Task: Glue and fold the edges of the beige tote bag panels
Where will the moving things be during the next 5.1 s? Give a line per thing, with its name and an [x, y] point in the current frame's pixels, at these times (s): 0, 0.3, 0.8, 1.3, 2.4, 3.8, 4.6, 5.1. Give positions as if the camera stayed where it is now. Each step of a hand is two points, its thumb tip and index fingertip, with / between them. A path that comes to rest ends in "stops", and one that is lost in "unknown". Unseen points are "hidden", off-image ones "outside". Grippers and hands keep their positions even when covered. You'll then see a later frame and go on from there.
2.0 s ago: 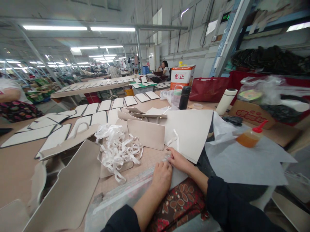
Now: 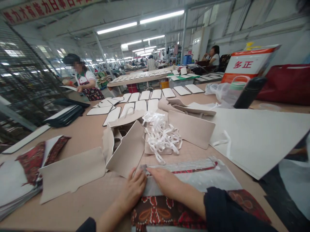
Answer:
floral fabric panel with grey backing: [189, 179] [183, 178] [179, 180] [182, 180] [181, 183] [179, 182] [180, 185] [185, 182]
left hand: [145, 183]/[148, 178] [140, 189]/[145, 181] [134, 178]/[139, 174] [142, 175]/[143, 174] [142, 176]/[141, 177] [136, 174]/[138, 172] [136, 175]/[142, 173] [152, 179]/[153, 181]
right hand: [157, 179]/[147, 171] [151, 180]/[143, 174] [149, 183]/[141, 176] [152, 176]/[145, 173] [145, 170]/[140, 162] [142, 185]/[135, 175] [164, 174]/[157, 170] [170, 178]/[158, 170]

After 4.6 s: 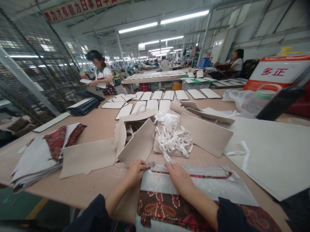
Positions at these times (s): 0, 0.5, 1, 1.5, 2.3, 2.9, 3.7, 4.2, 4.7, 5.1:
floral fabric panel with grey backing: [191, 184] [194, 181] [193, 212] [195, 209] stops
floral fabric panel with grey backing: hidden hidden [191, 178] [195, 178] [198, 180] [189, 181] stops
white tape strip: hidden hidden hidden hidden hidden [192, 125] [283, 99] [213, 150] [182, 174] [183, 177]
left hand: [145, 168]/[151, 168] [161, 174]/[161, 176] [166, 219]/[161, 218] [196, 178]/[197, 175] [160, 172]/[160, 172] [179, 148]/[181, 141] [196, 133]/[194, 133] [214, 135]/[231, 146] [155, 170]/[153, 171] [152, 172]/[151, 174]
right hand: [173, 172]/[165, 166] [179, 176]/[167, 167] [222, 198]/[211, 194] [210, 176]/[200, 169] [217, 159]/[209, 151] [211, 114]/[212, 111] outside [219, 150]/[211, 139] [213, 175]/[210, 176] [215, 177]/[212, 177]

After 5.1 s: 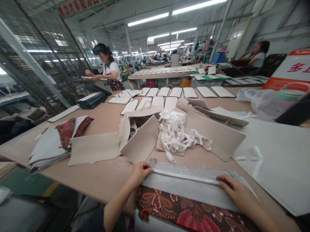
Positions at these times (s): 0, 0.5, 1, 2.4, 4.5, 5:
floral fabric panel with grey backing: [191, 184] [191, 184] [191, 184] [191, 184] [205, 181] [207, 176]
white tape strip: [184, 177] [185, 175] [185, 175] [187, 172] [201, 173] [198, 172]
left hand: [153, 169]/[152, 171] [151, 169]/[151, 171] [151, 168]/[152, 167] [201, 183]/[203, 182] [202, 175]/[202, 176] [248, 182]/[243, 182]
right hand: [219, 182]/[217, 181] [221, 181]/[219, 181] [221, 182]/[219, 181] [243, 183]/[238, 178] [258, 190]/[245, 180] [265, 188]/[260, 173]

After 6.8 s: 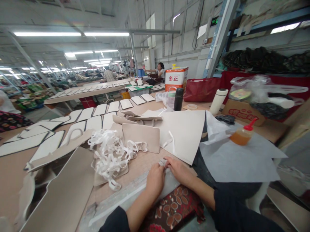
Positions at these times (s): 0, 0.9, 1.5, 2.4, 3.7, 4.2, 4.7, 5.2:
floral fabric panel with grey backing: [137, 193] [138, 199] [136, 207] [140, 207] stops
left hand: [163, 172]/[166, 171] [128, 206]/[133, 201] outside/[97, 231] outside outside/[79, 224] outside/[78, 221] outside outside
right hand: [170, 164]/[163, 158] [177, 177]/[163, 172] [142, 198]/[132, 195] outside [85, 231]/outside [82, 231]/outside [81, 230]/outside [81, 229]/outside

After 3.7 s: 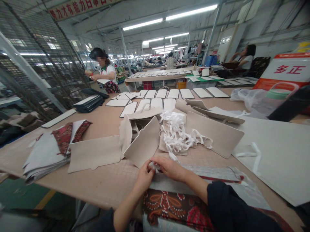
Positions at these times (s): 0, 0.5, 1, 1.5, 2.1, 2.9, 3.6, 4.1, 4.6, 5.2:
floral fabric panel with grey backing: [203, 184] [203, 185] [203, 184] [201, 184] [205, 184] [200, 182] [212, 214] [199, 210] stops
white tape strip: hidden hidden hidden hidden hidden hidden hidden [199, 131] [288, 125] [205, 152]
left hand: [154, 170]/[155, 161] [155, 169]/[153, 158] [156, 175]/[157, 177] [155, 175]/[158, 171] [155, 174]/[157, 173] [164, 171]/[166, 168] [179, 213]/[175, 210] [199, 152]/[204, 147] [186, 137]/[187, 138] [214, 156]/[211, 159]
right hand: [163, 168]/[150, 161] [159, 166]/[157, 168] [156, 165]/[156, 168] [156, 164]/[155, 167] [161, 171]/[157, 169] [183, 172]/[179, 171] [229, 174]/[225, 173] [211, 135]/[211, 133] outside [252, 144]/[252, 150]

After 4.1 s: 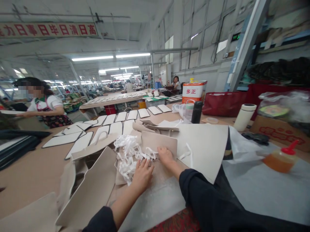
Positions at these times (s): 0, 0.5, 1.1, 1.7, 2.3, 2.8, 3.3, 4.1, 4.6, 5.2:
white tape strip: [150, 152] [192, 133] [138, 180] [147, 208] [150, 206] [149, 202] [150, 198] [154, 196] stops
left hand: [151, 175]/[154, 167] [139, 163]/[141, 163] [143, 183]/[146, 185] [109, 222]/outside [110, 222]/[110, 227] [110, 217]/[112, 216] [116, 222]/[132, 206] [121, 219]/[134, 205] [134, 216]/[142, 208] [185, 183]/[182, 181]
right hand: [159, 152]/[159, 151] [211, 118]/[208, 118] [165, 159]/[168, 164] [175, 191]/[176, 192] [179, 189]/[180, 190] [179, 187]/[179, 189] [181, 185]/[178, 186] [192, 179]/[189, 176] [186, 194]/[177, 191] [196, 185]/[195, 185]

